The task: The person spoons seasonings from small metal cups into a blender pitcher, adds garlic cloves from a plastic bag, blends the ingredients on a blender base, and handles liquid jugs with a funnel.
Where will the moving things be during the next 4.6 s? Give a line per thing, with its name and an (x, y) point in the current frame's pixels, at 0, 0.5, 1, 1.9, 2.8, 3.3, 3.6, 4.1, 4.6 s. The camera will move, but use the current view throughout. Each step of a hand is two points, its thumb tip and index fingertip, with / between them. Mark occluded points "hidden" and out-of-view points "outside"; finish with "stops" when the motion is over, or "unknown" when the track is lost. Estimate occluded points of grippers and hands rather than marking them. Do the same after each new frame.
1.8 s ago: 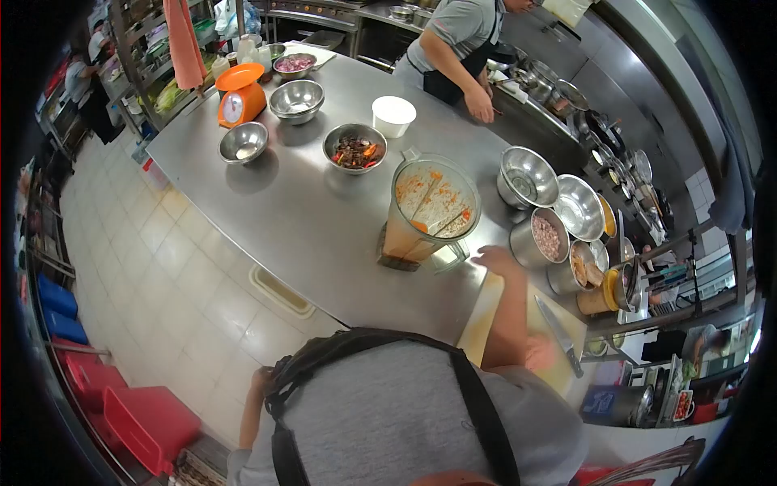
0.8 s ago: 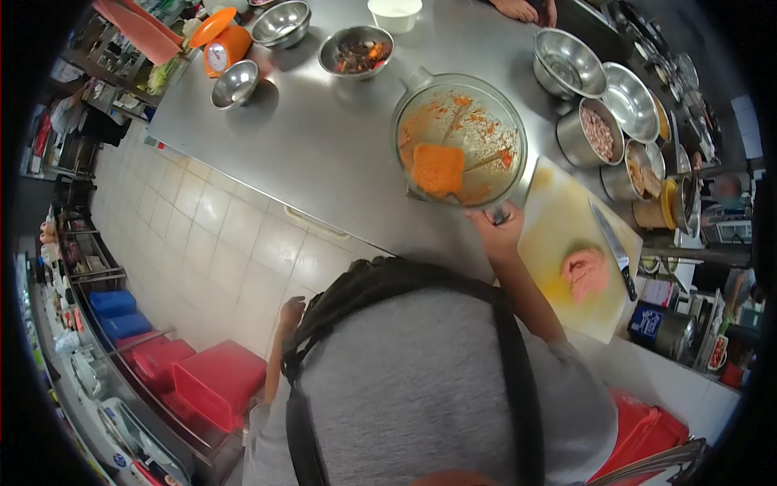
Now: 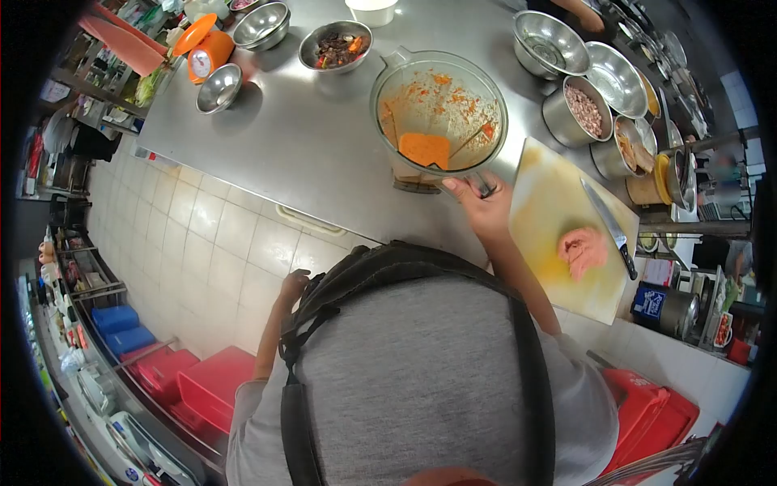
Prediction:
clear blender pitcher with orange sauce: (436, 122) (436, 109) (427, 102) (424, 110) (443, 131) (442, 130) (470, 137) (581, 153) (598, 166)
left hand: (306, 277)/(308, 272) (316, 294)/(315, 289) (316, 294)/(316, 289) (319, 291)/(319, 285) (313, 285)/(313, 283) (317, 273)/(318, 272) (266, 274)/(272, 264) (265, 113)/(278, 98) (450, 46)/(448, 48)
right hand: (446, 180)/(480, 197) (452, 151)/(482, 169) (447, 152)/(478, 163) (446, 161)/(449, 148) (461, 183)/(469, 181) (459, 181)/(477, 189) (488, 187)/(503, 196) (596, 200)/(600, 206) (616, 202)/(616, 210)

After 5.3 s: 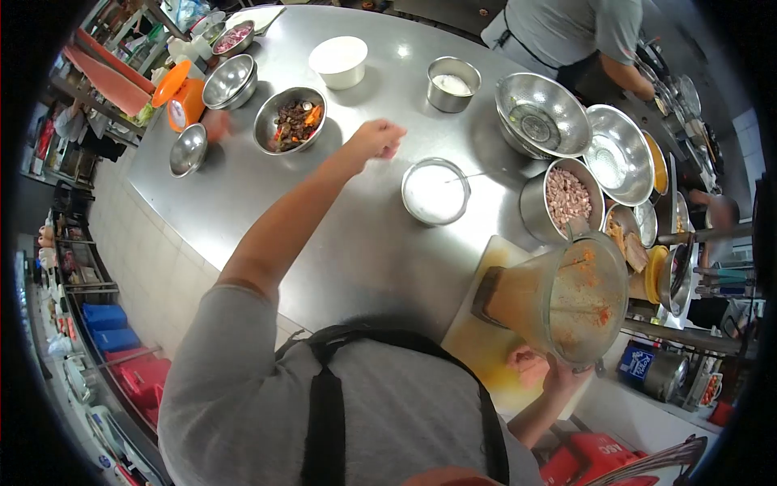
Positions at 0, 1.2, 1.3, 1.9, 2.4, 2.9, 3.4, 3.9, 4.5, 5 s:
clear blender pitcher with orange sauce: (559, 299) (560, 293) (558, 295) (534, 306) (530, 318) (543, 338) (557, 325) (530, 323) (533, 316) (521, 316)
small metal cup of off-white crystals: (453, 84) (398, 116) (363, 145) (375, 251) stops
long metal spoon: (464, 177) (464, 177) (464, 177) (464, 177) (464, 177) (464, 177) (442, 195) (357, 217) (333, 251) (346, 256)
left hand: (404, 128)/(400, 134) (376, 116)/(371, 113) (341, 151)/(336, 145) (283, 274)/(283, 270) (258, 294)/(254, 308) (474, 188)/(473, 169) (444, 189)/(443, 182) (359, 211)/(373, 205) (312, 237)/(322, 242) (306, 239)/(321, 246)
right hand: (560, 350)/(580, 332) (558, 345)/(592, 330) (565, 345)/(592, 329) (559, 342)/(565, 351) (550, 355)/(560, 349) (539, 371)/(548, 379) (545, 371)/(552, 367) (533, 362)/(543, 378) (537, 361)/(544, 357) (530, 354)/(541, 361)

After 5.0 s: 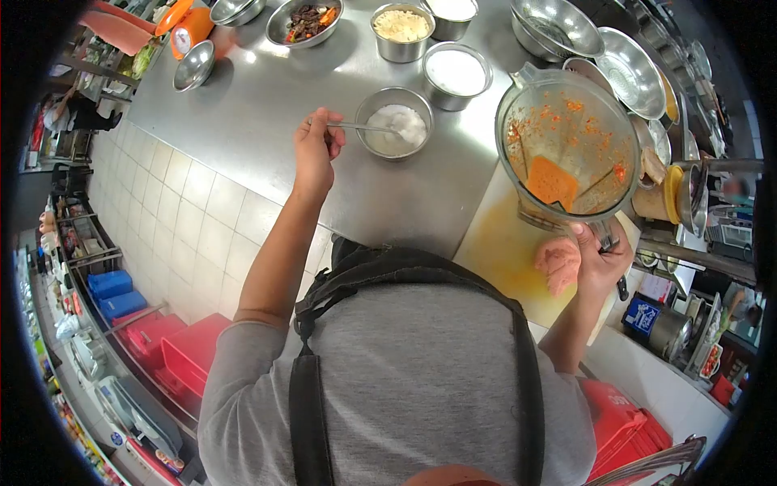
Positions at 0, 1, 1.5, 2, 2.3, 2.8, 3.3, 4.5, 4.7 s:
clear blender pitcher with orange sauce: (566, 151) (516, 103) (521, 95) stops
small metal cup of off-white crystals: (395, 124) (395, 124) (395, 124) (392, 118) (374, 127) (444, 188) (527, 214) (526, 219) (532, 210)
long metal spoon: (364, 128) (308, 56) (500, 62) (310, 43) (338, 107) (365, 159) (473, 49) (449, 156) (465, 119)
left hand: (322, 105)/(338, 114) (218, 26)/(245, 32) outside/(481, 19) (223, 35)/(264, 28) (318, 107)/(327, 107) (305, 90)/(326, 117) outside (397, 47)/(416, 89) outside/(413, 37)
right hand: (575, 217)/(587, 227) (516, 167)/(536, 164) (397, 186)/(443, 141) (366, 147)/(429, 105) (366, 150)/(418, 96) (408, 236)/(531, 156) (483, 281)/(627, 185) (475, 283)/(626, 202) (477, 272)/(632, 196)

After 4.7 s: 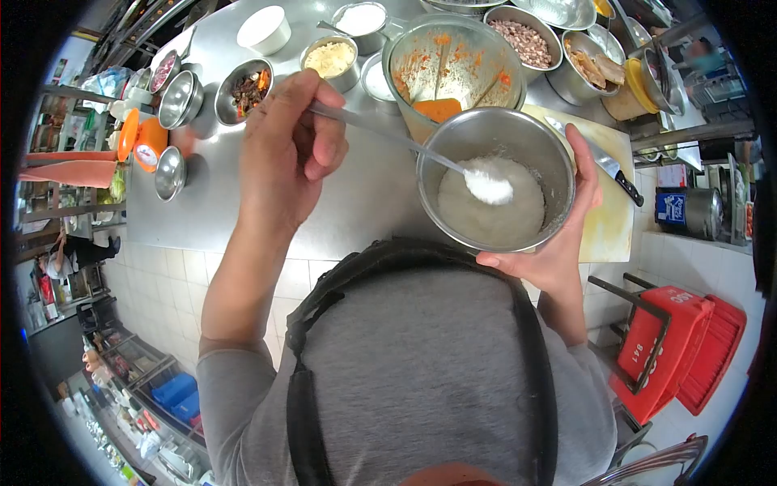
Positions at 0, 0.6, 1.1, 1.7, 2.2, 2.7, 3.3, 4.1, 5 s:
long metal spoon: (403, 141) (398, 85) (396, 169) (390, 102) (398, 82) (420, 159) (410, 136) (372, 103) (408, 141)
left hand: (299, 75)/(331, 100) (340, 89)/(367, 93) (346, 114)/(373, 150) (296, 43)/(326, 62) (354, 71)/(377, 81) (372, 146)/(395, 154) (321, 62)/(350, 93) (280, 91)/(298, 92) (323, 63)/(350, 92)
right hand: (473, 252)/(576, 128) (486, 257)/(572, 130) (478, 256)/(563, 137) (476, 251)/(560, 121) (486, 255)/(564, 127) (479, 257)/(562, 134) (478, 254)/(566, 121) (477, 255)/(550, 130) (475, 254)/(574, 130)

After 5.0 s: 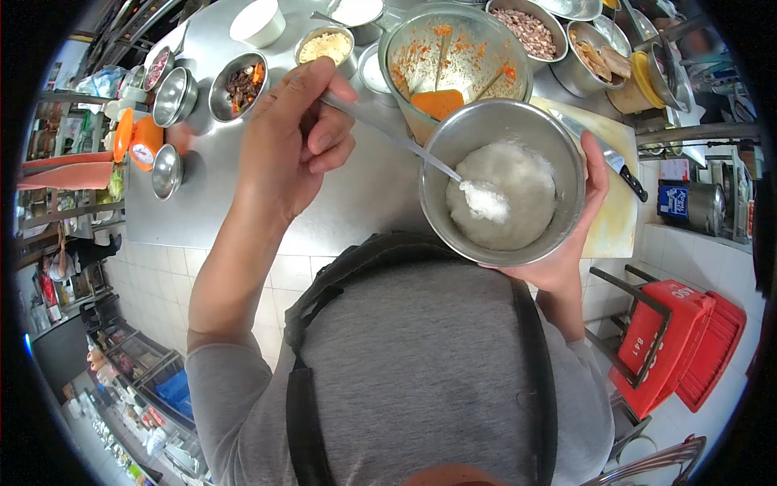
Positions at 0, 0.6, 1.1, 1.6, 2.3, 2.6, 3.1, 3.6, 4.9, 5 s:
small metal cup of off-white crystals: (501, 183) (419, 208) (335, 181) (273, 140) stops
small metal cup of fine white powder: (370, 73) (370, 73) (370, 73) (370, 73) (370, 73) (359, 64) (329, 154) (383, 189) (388, 183) (389, 183)
long metal spoon: (407, 143) (387, 73) (267, 130) (259, 170) (230, 154) (230, 149) (280, 177) (309, 182) stops
left hand: (313, 60)/(343, 91) (318, 50)/(347, 65) (210, 174)/(239, 162) (245, 181)/(253, 178) (214, 170)/(222, 165) (196, 182)/(212, 174) (250, 197)/(265, 191) (218, 177)/(244, 182) (235, 187)/(264, 191) (229, 181)/(255, 186)
right hand: (478, 261)/(585, 131) (435, 272)/(479, 141) (338, 215)/(360, 142) (344, 135)/(394, 97) (347, 94)/(411, 68) (348, 86)/(402, 57) (336, 187)/(373, 119) (382, 232)/(427, 140) (391, 232)/(424, 131) (393, 233)/(424, 131)

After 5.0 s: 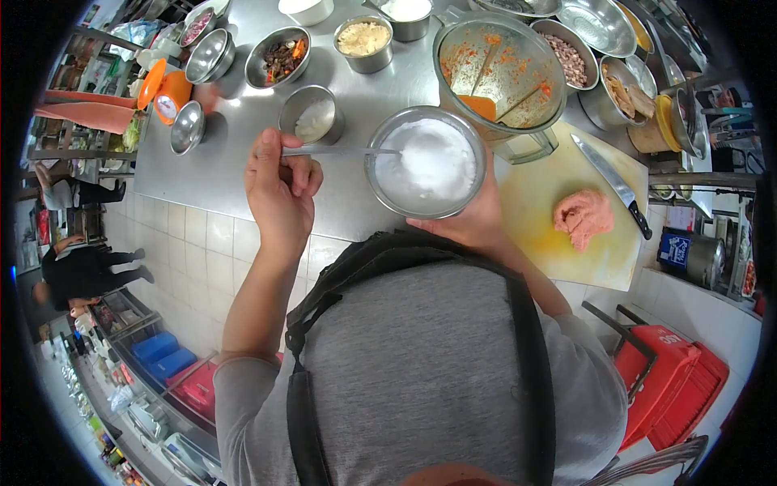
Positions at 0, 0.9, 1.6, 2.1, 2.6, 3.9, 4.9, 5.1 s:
small metal cup of fine white powder: (425, 162) (428, 165) (443, 158) (431, 165) hidden (429, 167) stops
long metal spoon: (347, 151) (418, 88) (313, 145) (330, 120) (437, 76) (353, 93) (344, 150) (345, 147)
left hand: (265, 132)/(291, 141) (312, 108)/(353, 106) (252, 123)/(281, 137) (222, 89)/(249, 101) (385, 55)/(404, 69) (243, 52)/(268, 68) (276, 124)/(306, 141) (267, 116)/(291, 133)

